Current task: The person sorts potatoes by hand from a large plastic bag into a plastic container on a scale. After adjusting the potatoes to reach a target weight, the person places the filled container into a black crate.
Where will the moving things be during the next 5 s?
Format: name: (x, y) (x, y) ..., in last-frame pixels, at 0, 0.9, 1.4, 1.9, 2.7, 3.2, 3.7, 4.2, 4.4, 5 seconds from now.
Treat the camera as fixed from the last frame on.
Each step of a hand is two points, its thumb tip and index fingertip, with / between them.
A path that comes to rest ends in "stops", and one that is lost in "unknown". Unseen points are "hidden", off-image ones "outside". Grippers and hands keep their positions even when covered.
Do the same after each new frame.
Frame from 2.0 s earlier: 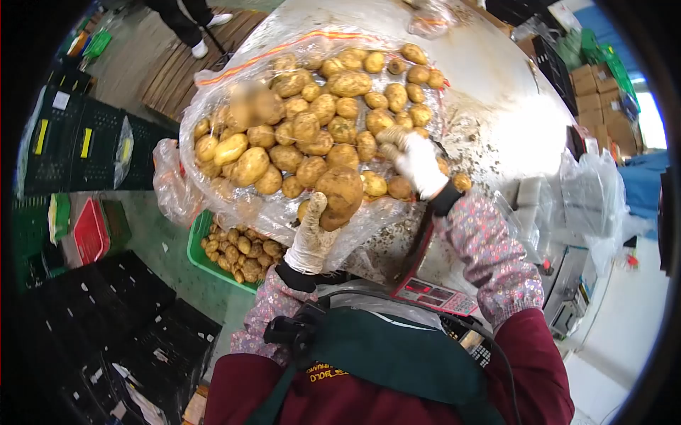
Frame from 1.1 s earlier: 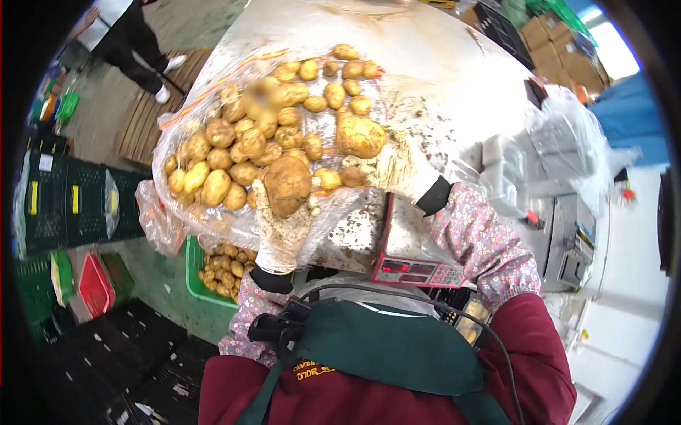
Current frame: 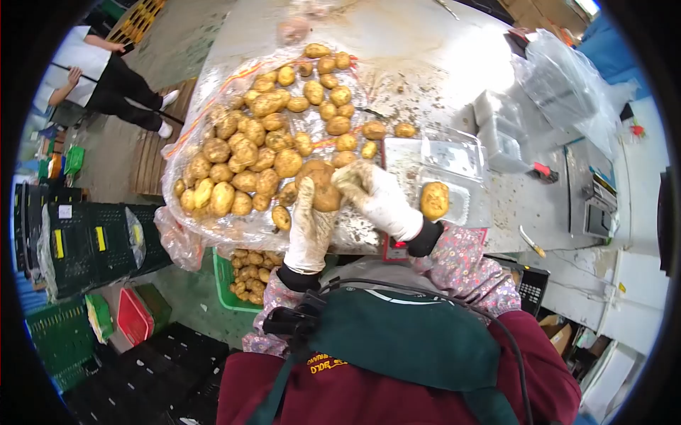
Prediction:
large brown potato: (319, 185) (340, 201) (456, 216) (457, 210) (457, 210) (470, 219) (474, 224) (474, 224) (482, 224) (495, 263)
large yellow potato: (434, 200) (434, 200) (434, 200) (434, 200) (434, 200) (442, 191) (434, 203) (434, 203) (436, 203) (483, 217)
round brown potato: (338, 125) (338, 125) (338, 125) (355, 124) (512, 146) (490, 191) (474, 192) (458, 193) (460, 193) (486, 244)
clear plastic clamshell container: (449, 181) (449, 181) (449, 181) (449, 181) (449, 181) (449, 181) (449, 181) (445, 204) (445, 204) (472, 234)
left hand: (307, 183)/(319, 168) (358, 218)/(330, 175) (339, 145)/(327, 129) (342, 108)/(358, 109) (467, 143)/(464, 131) (453, 230)/(467, 208) (436, 176)/(424, 158) (416, 217)/(411, 207) (413, 218)/(411, 208) (483, 201)/(483, 195)
right hand: (345, 186)/(345, 174) (332, 205)/(342, 160) (460, 199)/(471, 192) (475, 176)/(472, 166) (501, 148)/(519, 132) (488, 192)/(498, 185) (450, 190)/(449, 178) (480, 239)/(474, 232) (474, 241)/(475, 231) (510, 270)/(506, 252)

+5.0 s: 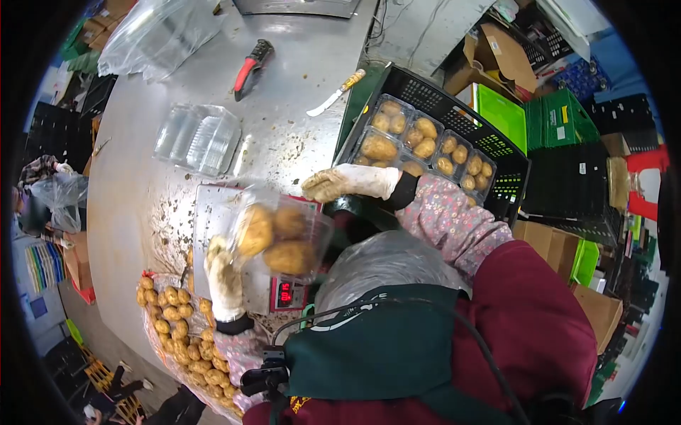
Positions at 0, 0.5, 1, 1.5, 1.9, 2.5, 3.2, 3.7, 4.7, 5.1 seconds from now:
large brown potato: (289, 257) (420, 175) hidden hidden hidden hidden hidden hidden hidden hidden
large yellow potato: (253, 229) (436, 151) hidden hidden hidden hidden hidden hidden hidden hidden
clear plastic clamshell container: (277, 238) (432, 169) (413, 177) (400, 184) hidden hidden hidden hidden hidden hidden
clear plastic clamshell container: (198, 139) (192, 137) (185, 147) (217, 239) (226, 249) stops
oval yellow potato: hidden hidden hidden hidden hidden hidden (148, 278) (241, 270) hidden hidden
round speckled potato: hidden hidden hidden hidden hidden hidden (132, 259) (217, 262) (228, 262) (228, 262)
round dark brown potato: hidden hidden hidden hidden hidden hidden hidden (153, 325) (190, 311) (238, 231)
oblong golden potato: hidden hidden hidden hidden hidden hidden hidden (170, 339) (214, 335) (224, 289)
left hand: (223, 259)/(223, 242) (211, 153)/(209, 155) (195, 154)/(191, 154) (261, 271)/(251, 266) (225, 353)/(214, 352) (168, 318)/(166, 321) (152, 290)/(147, 295) (152, 337)/(151, 324) (184, 334)/(183, 318) (188, 279)/(184, 269)
right hand: (319, 208)/(303, 196) (443, 172)/(437, 169) (427, 178)/(429, 189) (380, 107)/(378, 107) (167, 290)/(162, 284) (183, 318)/(172, 307) (114, 257)/(126, 281) (235, 302)/(212, 283) (187, 336)/(177, 318) (234, 256)/(219, 222)

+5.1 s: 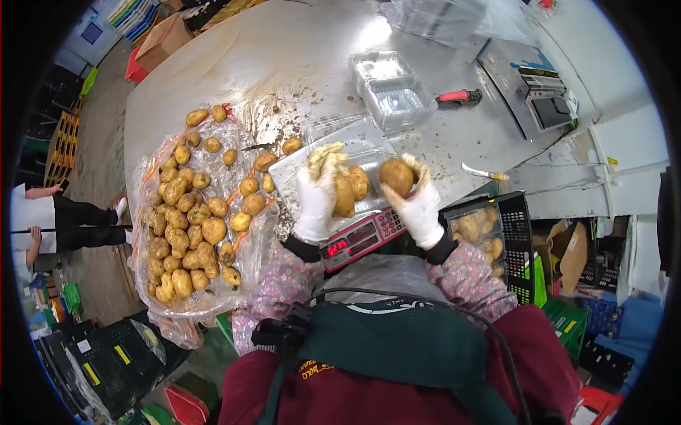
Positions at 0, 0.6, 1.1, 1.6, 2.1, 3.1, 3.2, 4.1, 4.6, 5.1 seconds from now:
clear plastic clamshell container: (360, 165) (360, 165) (360, 165) (360, 165) (360, 165) (359, 193) (361, 192) (510, 260) (477, 296) (480, 296)
oval yellow potato: hidden (339, 204) (339, 204) (339, 204) (339, 204) (342, 206) (342, 207) (485, 271) hidden hidden
round speckled potato: (356, 183) (356, 183) (353, 181) (359, 182) (369, 185) (370, 185) (371, 184) (507, 265) hidden hidden
round dark brown potato: (396, 176) (384, 193) (384, 193) (384, 193) (384, 193) (388, 194) (388, 195) hidden hidden hidden
oblong golden potato: (342, 195) (337, 176) (339, 174) (336, 173) (334, 178) (335, 184) (335, 185) (515, 256) hidden hidden
clear plastic clamshell container: hidden hidden hidden hidden hidden hidden (389, 93) (389, 93) (398, 91) (386, 157)
left hand: (327, 155)/(329, 146) (254, 145)/(251, 128) (336, 191)/(335, 168) (337, 185)/(332, 163) (301, 152)/(307, 147) (326, 229)/(325, 223) (326, 233)/(328, 226) (434, 137)/(432, 117) (410, 96)/(407, 95) (389, 193)/(396, 178)
right hand: (384, 187)/(408, 159) (412, 176)/(417, 156) (352, 196)/(365, 173) (352, 203)/(369, 166) (409, 180)/(413, 175) (403, 208)/(403, 202) (402, 208)/(403, 202) (507, 272)/(504, 266) (471, 306)/(463, 311) (515, 242)/(518, 239)

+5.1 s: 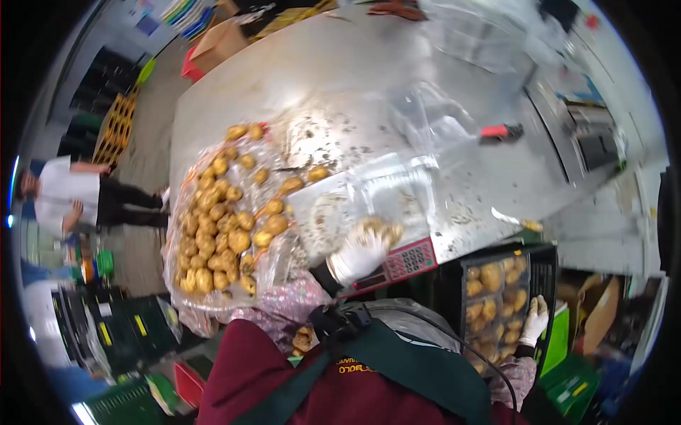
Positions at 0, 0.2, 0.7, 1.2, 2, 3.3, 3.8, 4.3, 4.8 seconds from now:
clear plastic clamshell container: (396, 202) (380, 210) hidden hidden hidden (374, 187) stops
plump golden potato: hidden hidden hidden hidden (217, 283) (230, 279) (230, 289) (229, 294) (230, 300)
large blemished potato: hidden hidden hidden hidden hidden (236, 217) (215, 263) (210, 275) (211, 279)
left hand: (393, 240)/(401, 226) (381, 274)/(382, 253) (243, 275)/(235, 267) (229, 264)/(224, 258) (203, 281)/(213, 272) (211, 276)/(226, 262) (211, 270)/(214, 257) (205, 279)/(210, 269) (210, 284)/(208, 272)
right hand: (534, 300)/(539, 297) (527, 224)/(532, 214) (216, 204)/(210, 188) (200, 190)/(206, 182) (231, 189)/(241, 178) (239, 190)/(224, 207) (211, 241)/(227, 253) (205, 247)/(204, 238) (207, 264)/(210, 263)

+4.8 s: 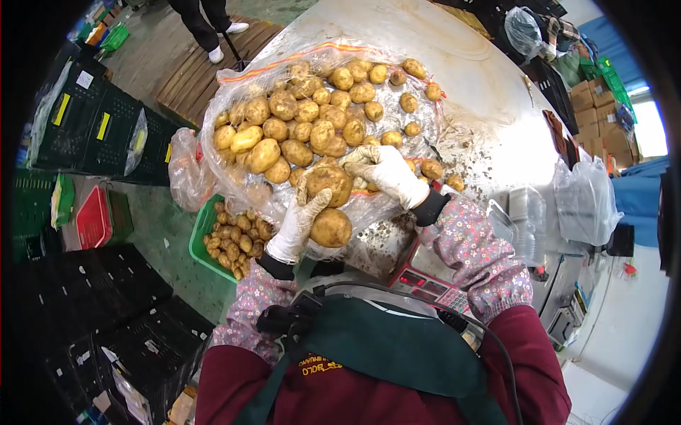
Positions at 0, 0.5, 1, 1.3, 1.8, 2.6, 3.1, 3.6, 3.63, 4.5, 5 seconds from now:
plump golden potato: (330, 227) (311, 248) (215, 287) (229, 286) (263, 246) (493, 272) (486, 257) (482, 258) (482, 258) (482, 254) (481, 262)
large blemished potato: (329, 185) (311, 203) (237, 247) hidden hidden hidden hidden hidden hidden hidden hidden
large oblong potato: (263, 155) (263, 155) (263, 155) (254, 161) (324, 151) (497, 280) (474, 280) stops
left hand: (329, 193)/(322, 170) (313, 213)/(309, 187) (198, 268)/(204, 259) (210, 265)/(223, 253) (243, 226)/(263, 213) (493, 283)/(501, 255) (481, 270)/(495, 254) (373, 191)/(374, 171) (375, 190)/(375, 170) (451, 216)/(452, 229) (462, 189)/(459, 192)
right hand: (348, 168)/(346, 169) (329, 204)/(318, 183) (261, 245)/(242, 230) (263, 163)/(252, 146) (341, 132)/(318, 133) (501, 283)/(513, 275) (479, 296)/(491, 274) (499, 270)/(501, 261) (498, 268)/(500, 260) (479, 262)/(508, 246) (543, 287)/(543, 277)

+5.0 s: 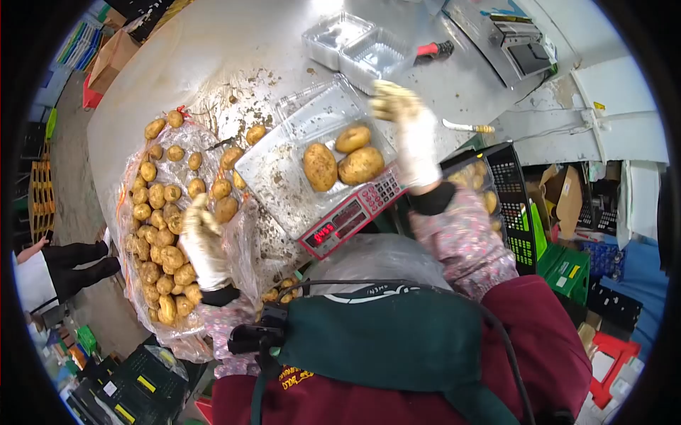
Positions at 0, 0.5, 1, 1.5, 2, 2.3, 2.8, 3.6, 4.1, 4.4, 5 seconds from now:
clear plastic clamshell container: (335, 138) (335, 138) (342, 157) (344, 156) (503, 247) (486, 287) (482, 284) hidden hidden hidden hidden
plump golden potato: (319, 167) (319, 167) (322, 165) (326, 141) hidden hidden hidden hidden hidden hidden hidden
large oblong potato: (361, 166) (361, 166) (359, 164) (352, 177) hidden hidden hidden hidden hidden hidden hidden
small yellow potato: (352, 138) (352, 138) (359, 137) (375, 155) hidden hidden hidden hidden hidden hidden hidden
clear plastic clamshell container: hidden (358, 53) (358, 53) (358, 53) (358, 53) (359, 56) (389, 69) (295, 198) stops
medium golden potato: hidden hidden hidden hidden hidden hidden hidden (180, 275) (157, 269) (154, 293) (171, 298)
medium tan potato: hidden hidden hidden hidden hidden hidden hidden hidden (156, 246) (158, 247) (184, 273)
left hand: (192, 205)/(205, 196) (253, 141)/(285, 138) (315, 203)/(316, 198) (307, 167)/(303, 146) (438, 97)/(431, 73) (384, 70)/(377, 68) (370, 96)/(371, 86) (286, 249)/(275, 239) (177, 255)/(153, 259) (175, 277)/(157, 282) (173, 290)/(175, 279)
right hand: (391, 96)/(381, 84) (410, 120)/(403, 115) (395, 170)/(390, 167) (433, 177)/(426, 172) (511, 260)/(507, 252) (490, 295)/(488, 292) (512, 250)/(519, 248) (233, 171)/(225, 165) (166, 236)/(166, 226) (168, 248)/(149, 249) (172, 278)/(172, 276)

